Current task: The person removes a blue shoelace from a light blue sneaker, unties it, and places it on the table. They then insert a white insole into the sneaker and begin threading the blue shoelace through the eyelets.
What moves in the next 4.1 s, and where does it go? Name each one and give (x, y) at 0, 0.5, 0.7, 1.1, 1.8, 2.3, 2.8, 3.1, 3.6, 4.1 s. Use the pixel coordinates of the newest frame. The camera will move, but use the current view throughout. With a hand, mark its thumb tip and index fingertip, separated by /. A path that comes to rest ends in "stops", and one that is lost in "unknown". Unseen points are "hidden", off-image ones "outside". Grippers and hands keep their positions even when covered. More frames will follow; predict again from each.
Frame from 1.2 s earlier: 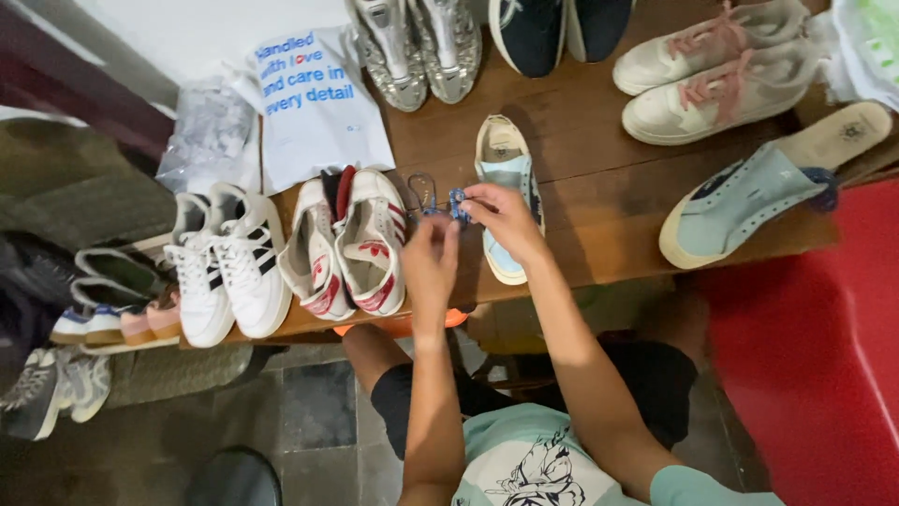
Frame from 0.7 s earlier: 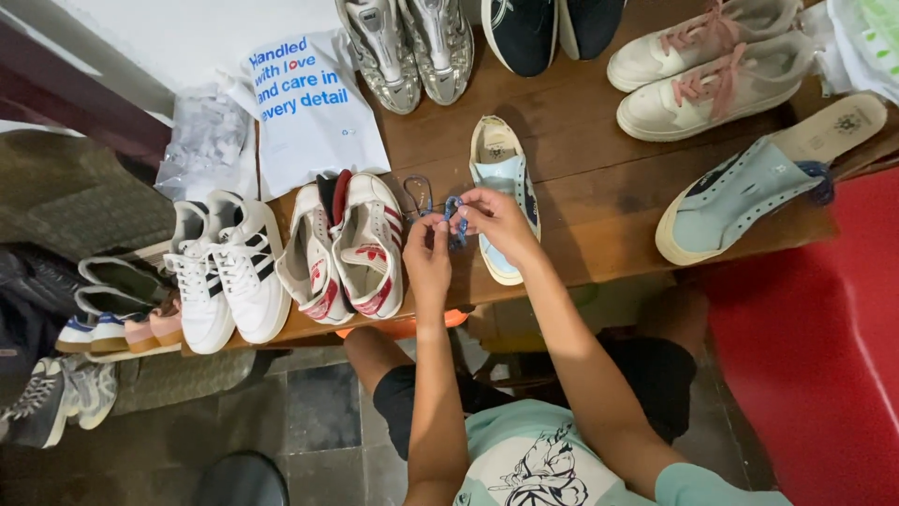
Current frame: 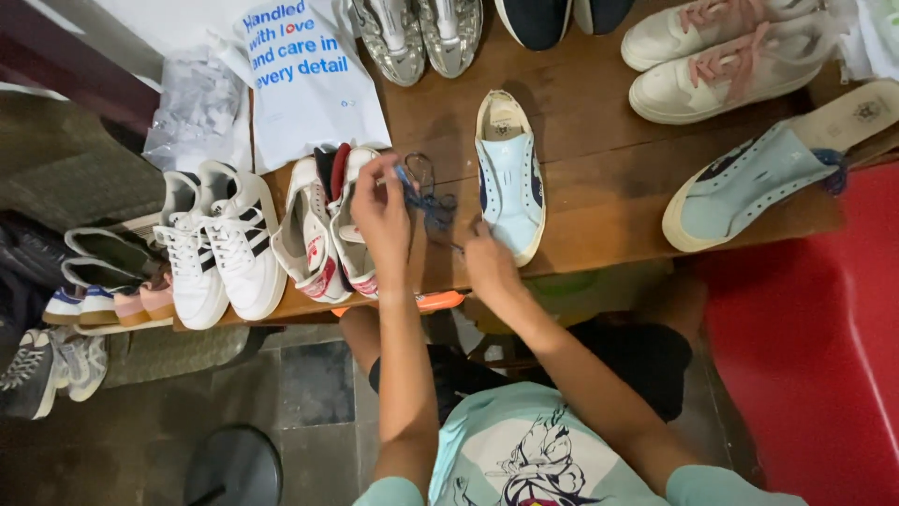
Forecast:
blue shoelace: (430, 204) (437, 211) (434, 202) (441, 220) (445, 219) (447, 217) (446, 215) (443, 217) (438, 213) (430, 211)
left hand: (387, 173)/(395, 161) (385, 136)/(391, 110) (497, 211)/(501, 206) (505, 227)/(497, 244) (509, 209)/(517, 201) (517, 208)/(524, 198) (519, 211)/(526, 201) (515, 209)/(519, 199) (509, 199)/(509, 181) (513, 192)/(488, 161)
right hand: (461, 259)/(465, 255) (486, 246)/(478, 247) (502, 231)/(498, 224) (531, 239)/(528, 235) (553, 234)/(547, 232) (538, 212)/(537, 204) (538, 212)/(531, 211) (539, 209)/(532, 206) (544, 203)/(523, 196) (511, 181)/(519, 185)

